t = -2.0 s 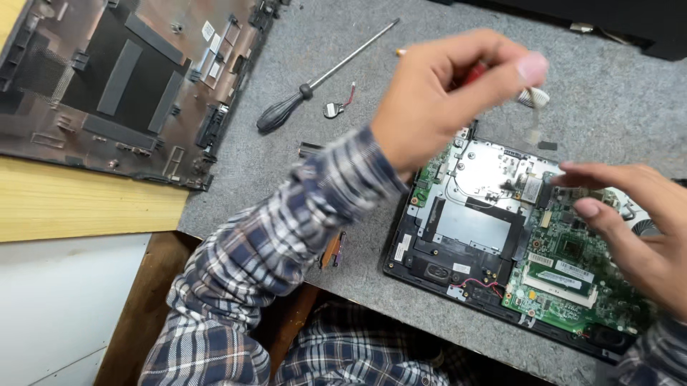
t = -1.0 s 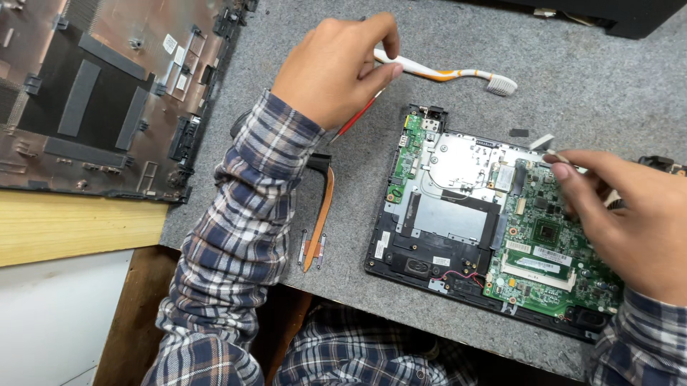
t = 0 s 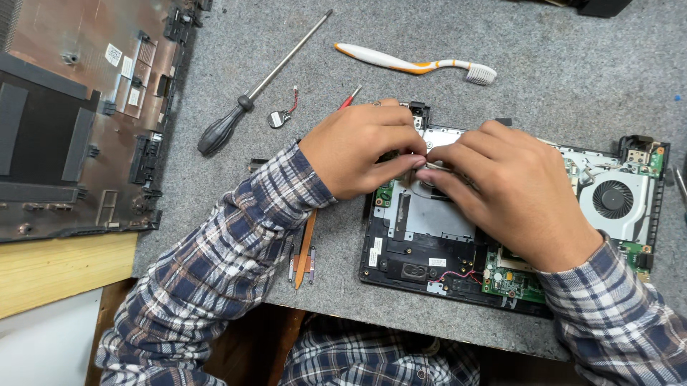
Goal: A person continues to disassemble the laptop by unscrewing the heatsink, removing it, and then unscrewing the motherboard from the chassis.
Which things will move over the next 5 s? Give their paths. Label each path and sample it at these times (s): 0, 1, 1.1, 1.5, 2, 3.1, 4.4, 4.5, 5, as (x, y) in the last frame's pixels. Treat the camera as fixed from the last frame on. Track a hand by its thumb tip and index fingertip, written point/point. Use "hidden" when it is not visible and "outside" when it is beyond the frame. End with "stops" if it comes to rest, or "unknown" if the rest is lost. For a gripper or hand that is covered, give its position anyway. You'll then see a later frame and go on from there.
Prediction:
short grey cable with white connectors: (426, 164) (416, 156) (417, 156) (420, 156) (425, 155) (406, 164) stops
left hand: (421, 158)/(417, 155) (396, 158)/(385, 149) (396, 158)/(388, 149) (394, 159)/(381, 150) (394, 162)/(379, 152) (384, 176)/(374, 169) (374, 178)/(386, 170) stops
right hand: (424, 174)/(438, 162) (425, 171)/(420, 153) (426, 169)/(418, 148) (430, 167)/(417, 140) (432, 157)/(437, 149) (408, 169)/(409, 159) stops

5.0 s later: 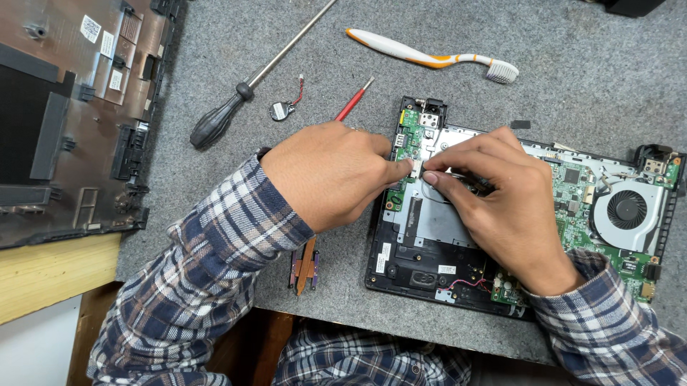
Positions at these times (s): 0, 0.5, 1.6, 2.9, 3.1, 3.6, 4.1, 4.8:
left hand: (382, 183)/(394, 172) (388, 184)/(391, 174) (378, 189)/(408, 168) stops

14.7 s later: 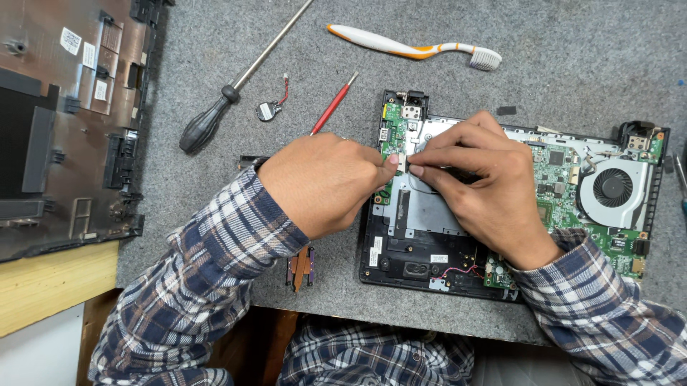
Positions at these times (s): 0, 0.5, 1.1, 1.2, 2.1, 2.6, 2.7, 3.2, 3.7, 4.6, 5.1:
left hand: (367, 183)/(381, 171) (366, 183)/(386, 165) (370, 184)/(391, 162) (374, 183)/(388, 165) (372, 183)/(386, 166) (386, 174)/(371, 173) (390, 175)/(366, 180) (383, 178)/(378, 171) (386, 178)/(375, 176) (381, 183)/(370, 189) (378, 172)/(376, 169)
right hand: (409, 161)/(409, 160) (409, 159)/(418, 165) (409, 160)/(423, 167) (410, 160)/(422, 166) (407, 162)/(415, 164) (407, 159)/(420, 168) (407, 159)/(417, 167) (406, 161)/(407, 160) stops

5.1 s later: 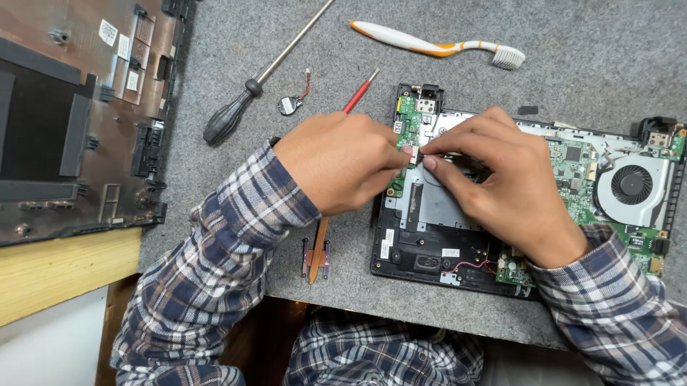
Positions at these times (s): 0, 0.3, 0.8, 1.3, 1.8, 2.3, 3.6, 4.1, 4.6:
short grey cable with white connectors: (423, 155) (456, 154) (456, 153) (448, 158) (490, 168) (544, 176) (543, 180) stops
left hand: (397, 165)/(394, 163) (411, 153)/(423, 145) (420, 153)/(433, 145) (365, 74)/(386, 71) (470, 173)/(476, 147) (533, 180)/(525, 174) (534, 187)/(522, 187) (530, 189)/(526, 183) (532, 184)/(531, 174)
right hand: (425, 156)/(427, 151) (439, 158)/(448, 142) (438, 158)/(449, 143) (449, 165)/(448, 148) (532, 205)/(505, 145) (556, 192)/(554, 174) stops

